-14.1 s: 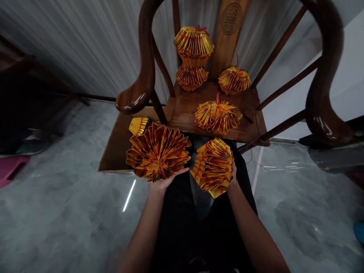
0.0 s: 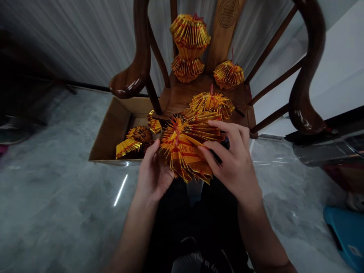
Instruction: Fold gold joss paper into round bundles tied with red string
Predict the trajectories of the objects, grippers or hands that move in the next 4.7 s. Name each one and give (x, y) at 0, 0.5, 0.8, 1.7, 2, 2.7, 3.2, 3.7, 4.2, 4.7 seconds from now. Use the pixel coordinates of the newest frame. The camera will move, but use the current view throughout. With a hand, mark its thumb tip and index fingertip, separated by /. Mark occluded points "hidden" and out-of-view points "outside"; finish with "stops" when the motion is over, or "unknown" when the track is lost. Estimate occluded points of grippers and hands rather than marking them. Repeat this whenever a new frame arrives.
gold joss paper bundle with red string: (189, 144) (191, 147) (193, 142) (185, 120) (191, 125) (203, 139) (205, 139) (201, 135) (206, 137) (206, 137)
left hand: (161, 139)/(177, 139) (164, 140)/(179, 140) (164, 135)/(179, 138) (161, 118)/(182, 116) (172, 125)/(182, 122) (173, 131)/(188, 129) (176, 131)/(192, 129) (172, 130)/(188, 127) (178, 131)/(192, 128) (183, 132)/(194, 131)
right hand: (204, 148)/(202, 148) (207, 144)/(212, 153) (213, 147)/(212, 146) (201, 128)/(202, 128) (202, 151)/(200, 143) (224, 166)/(220, 146) (220, 149)/(222, 149) (220, 151)/(226, 155) (217, 150)/(223, 158) (214, 150)/(217, 160)

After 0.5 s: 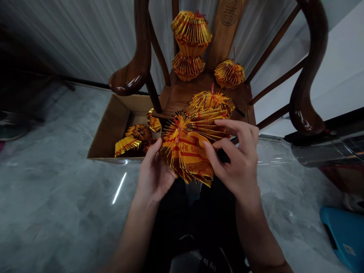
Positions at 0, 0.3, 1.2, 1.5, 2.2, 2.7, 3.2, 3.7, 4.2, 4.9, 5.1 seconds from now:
gold joss paper bundle with red string: (191, 146) (193, 141) (185, 119) (190, 124) (203, 138) (205, 138) (201, 134) (205, 136) (206, 136) (201, 133) (201, 132)
left hand: (163, 138)/(178, 139) (164, 134)/(179, 137) (160, 116)/(181, 114) (171, 124)/(181, 120) (172, 130)/(187, 127) (176, 129)/(191, 128) (172, 129)/(188, 126) (178, 130)/(192, 127) (183, 131)/(194, 130) (179, 127)/(191, 126) (179, 126)/(192, 124)
right hand: (207, 144)/(211, 152) (213, 146)/(211, 145) (200, 127)/(202, 127) (202, 150)/(200, 142) (223, 165)/(220, 145) (220, 148)/(222, 148) (219, 150)/(225, 154) (216, 149)/(222, 157) (214, 149)/(217, 159) (216, 155)/(218, 151) (218, 160)/(221, 153)

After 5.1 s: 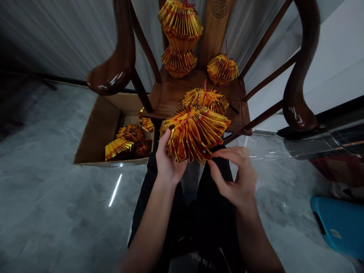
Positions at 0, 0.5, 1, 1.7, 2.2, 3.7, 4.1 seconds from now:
gold joss paper bundle with red string: (193, 133) (198, 138) (197, 143) (197, 135) (201, 141) (203, 142) (205, 142)
left hand: (170, 128)/(184, 125) (172, 130)/(187, 128) (171, 132)/(185, 129) (177, 140)/(180, 130) (176, 133)/(187, 132) (174, 135)/(185, 136) (173, 137)/(182, 137)
right hand: (212, 163)/(214, 156) (211, 159)/(209, 154) (213, 161)/(215, 154) (221, 155)/(216, 149) (220, 158)/(216, 154) (208, 159)/(229, 144) (222, 155)/(230, 145)

